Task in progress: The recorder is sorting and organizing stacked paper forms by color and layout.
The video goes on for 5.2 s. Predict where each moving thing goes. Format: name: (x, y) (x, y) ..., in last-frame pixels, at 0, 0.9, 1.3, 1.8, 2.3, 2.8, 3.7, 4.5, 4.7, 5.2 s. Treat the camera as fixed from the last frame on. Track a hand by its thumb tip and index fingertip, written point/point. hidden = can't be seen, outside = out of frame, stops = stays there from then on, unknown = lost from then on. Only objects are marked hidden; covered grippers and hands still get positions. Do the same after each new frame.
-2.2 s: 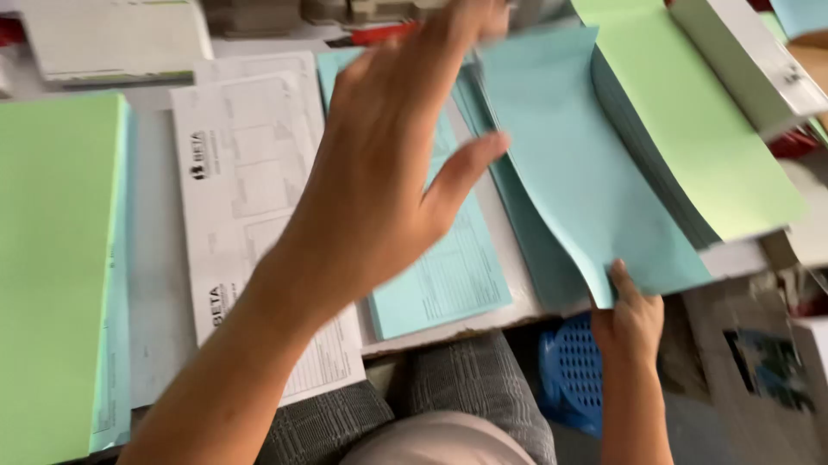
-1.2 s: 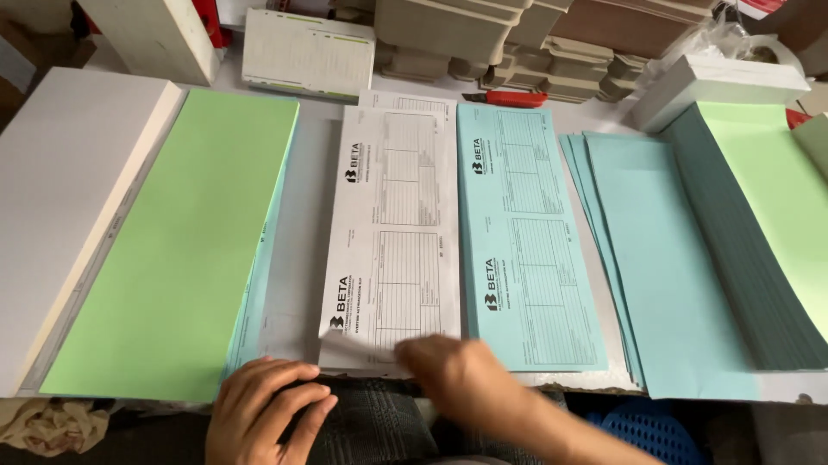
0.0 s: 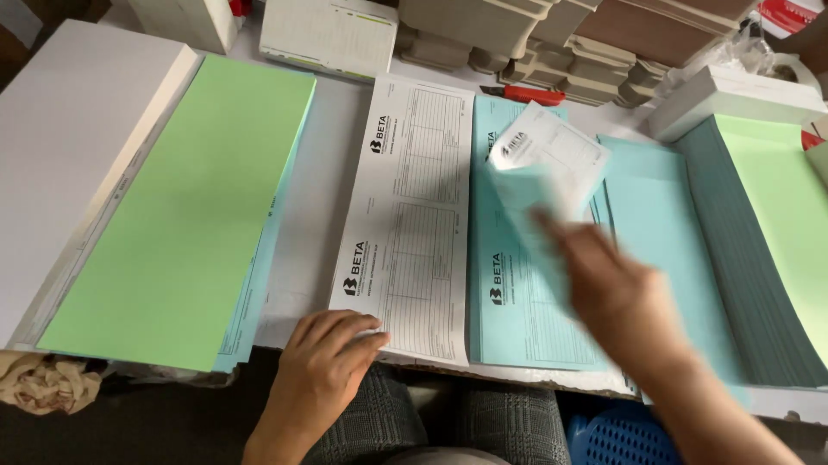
bundle of white and blue forms: (550, 207) (564, 243) (573, 240) (447, 195) (484, 245) (572, 241) (448, 204) (572, 231) (571, 210) (449, 206)
left hand: (378, 356)/(380, 338) (380, 352)/(381, 340) (377, 358)/(378, 349) (388, 349)/(390, 335) (385, 361)/(396, 327) (378, 363)/(377, 347) (401, 356)/(385, 314) (384, 350)/(381, 342) (386, 351)/(383, 344) (401, 354)/(388, 312)
right hand: (562, 270)/(538, 218) (565, 386)/(555, 369) (583, 329)/(586, 320) (416, 378)/(429, 335) (554, 378)/(550, 366) (569, 352)/(566, 341) (524, 317)/(489, 318) (625, 311)/(634, 277) (593, 279)/(577, 228) (530, 309)/(491, 286)

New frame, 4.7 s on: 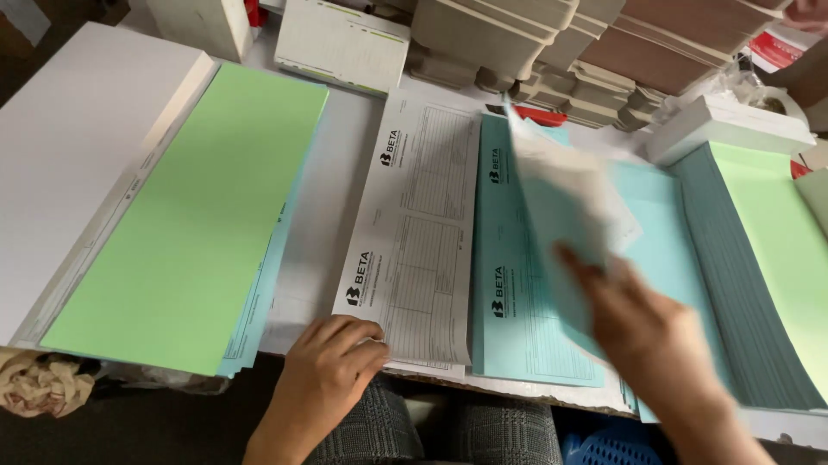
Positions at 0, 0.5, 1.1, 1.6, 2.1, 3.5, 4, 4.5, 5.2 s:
bundle of white and blue forms: (569, 226) (450, 218) (553, 253) (585, 233) (462, 234) (461, 219) (495, 263) (533, 250) (472, 225)
left hand: (383, 362)/(380, 355) (399, 366)/(387, 322) (377, 371)/(383, 356) (386, 365)/(387, 360) (401, 358)/(399, 329) (394, 359)/(399, 349) (385, 376)/(396, 348) (390, 363)/(390, 353) (410, 356)/(413, 344)
right hand: (591, 296)/(576, 245) (528, 324)/(490, 299) (561, 392)/(554, 389) (645, 287)/(654, 231) (465, 346)/(449, 338) (442, 374)/(449, 342) (557, 402)/(540, 370) (574, 376)/(568, 365) (447, 375)/(459, 338)

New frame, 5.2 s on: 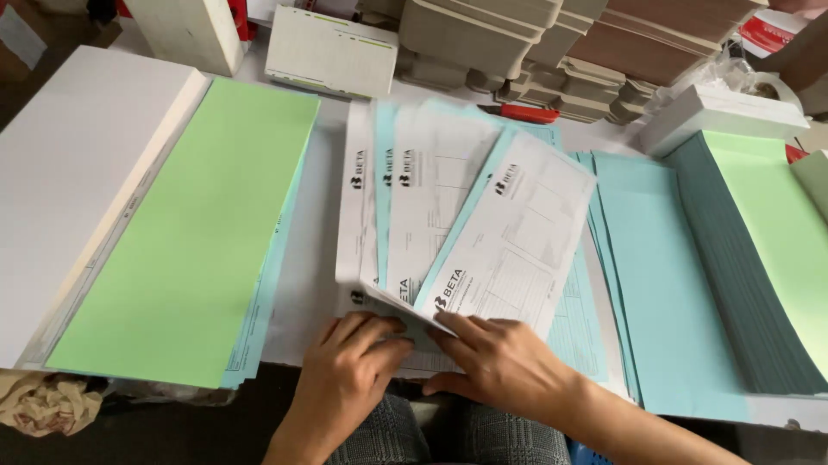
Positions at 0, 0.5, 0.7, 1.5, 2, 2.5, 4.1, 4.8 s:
bundle of white and blue forms: (453, 226) (495, 249) (528, 265) (458, 193) (433, 240) (504, 186) (482, 212) (531, 243)
left hand: (399, 359)/(402, 348) (381, 372)/(385, 354) (370, 363)/(375, 355) (396, 370)/(384, 362) (407, 359)/(398, 350) (403, 398)/(411, 354) (400, 378)/(385, 330) (398, 388)/(396, 351)
right hand: (435, 376)/(446, 339) (544, 394)/(530, 353) (550, 398)/(547, 364) (486, 319)/(492, 260) (443, 357)/(441, 347) (539, 294)/(513, 273) (561, 300)/(536, 276) (566, 351)/(558, 340)

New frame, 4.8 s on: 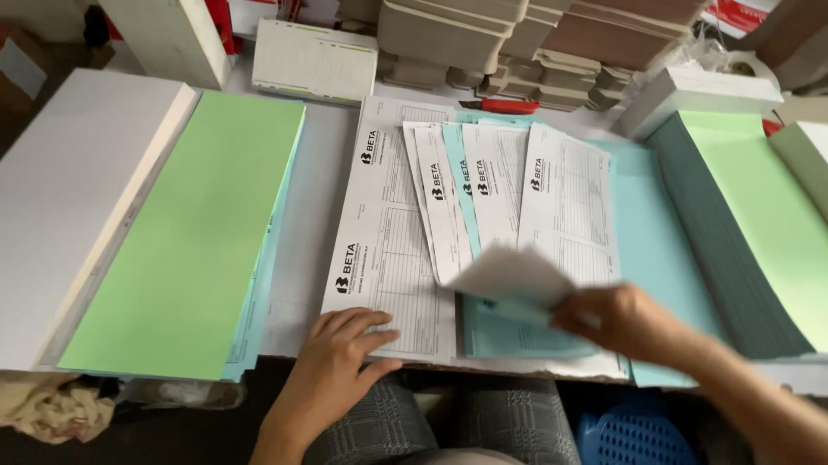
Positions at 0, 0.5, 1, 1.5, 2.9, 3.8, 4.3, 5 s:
bundle of white and blue forms: (524, 226) (502, 221) (468, 212) (493, 237) (489, 241) (474, 250) (486, 313) (486, 300)
left hand: (397, 370)/(395, 335) (384, 227)/(320, 190) (318, 237)/(224, 151) (336, 299)/(234, 220) (334, 297)/(312, 270) (321, 315)/(289, 266) (323, 286)/(289, 247) (301, 336)/(213, 294)

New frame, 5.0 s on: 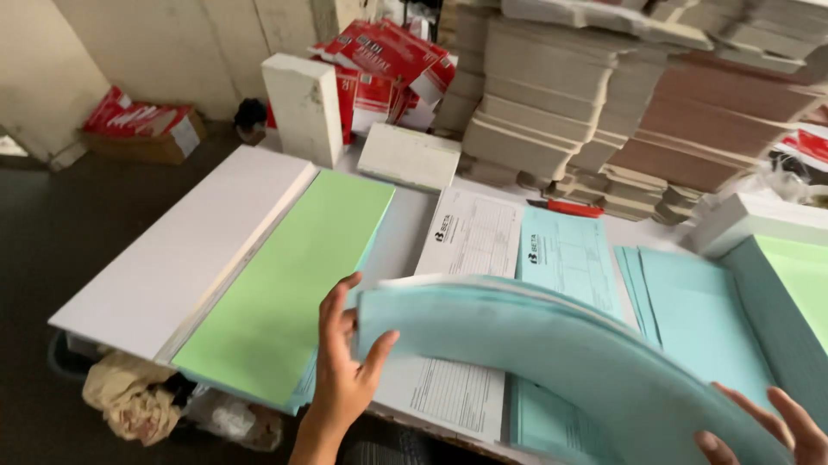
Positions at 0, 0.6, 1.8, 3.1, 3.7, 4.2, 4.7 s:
bundle of white and blue forms: (550, 342) (585, 341) (544, 353) (598, 400) (744, 378) (723, 350) (723, 350)
bundle of white and blue forms: (466, 256) (466, 256) (466, 256) (466, 256) (466, 256) (466, 256) (525, 241)
left hand: (393, 334)/(343, 284) (417, 312)/(394, 263) (383, 322)/(371, 287) (443, 306)/(441, 292) (581, 342)/(565, 356) (443, 351)/(417, 373) (374, 358)/(395, 357)
right hand: (703, 412)/(730, 384) (701, 417)/(764, 392) (693, 411)/(708, 404) outside outside unknown

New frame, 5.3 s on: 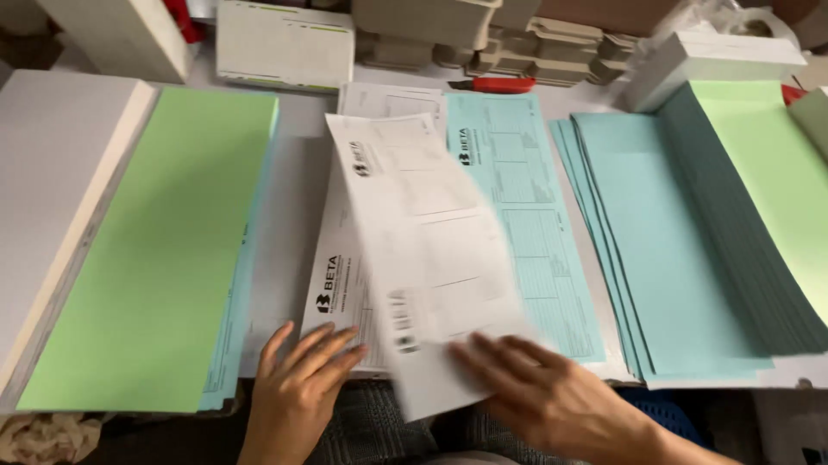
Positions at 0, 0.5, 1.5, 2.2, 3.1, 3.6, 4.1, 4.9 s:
bundle of white and blue forms: (433, 258) (521, 241) (371, 217) (538, 224) (372, 122) (509, 214) (556, 193) (452, 200)
left hand: (350, 370)/(357, 353) (360, 375)/(362, 360) (382, 385)/(367, 336) (377, 374)/(370, 366) (399, 375)/(383, 329) (371, 366)/(371, 355) (384, 362)/(381, 358) (400, 382)/(395, 340)
right hand: (494, 401)/(476, 384) (563, 382)/(556, 365) (538, 332)/(519, 313) (599, 354)/(589, 345) (510, 289)/(485, 252) (564, 368)/(558, 364) (669, 255)/(676, 208) (575, 332)/(544, 318)

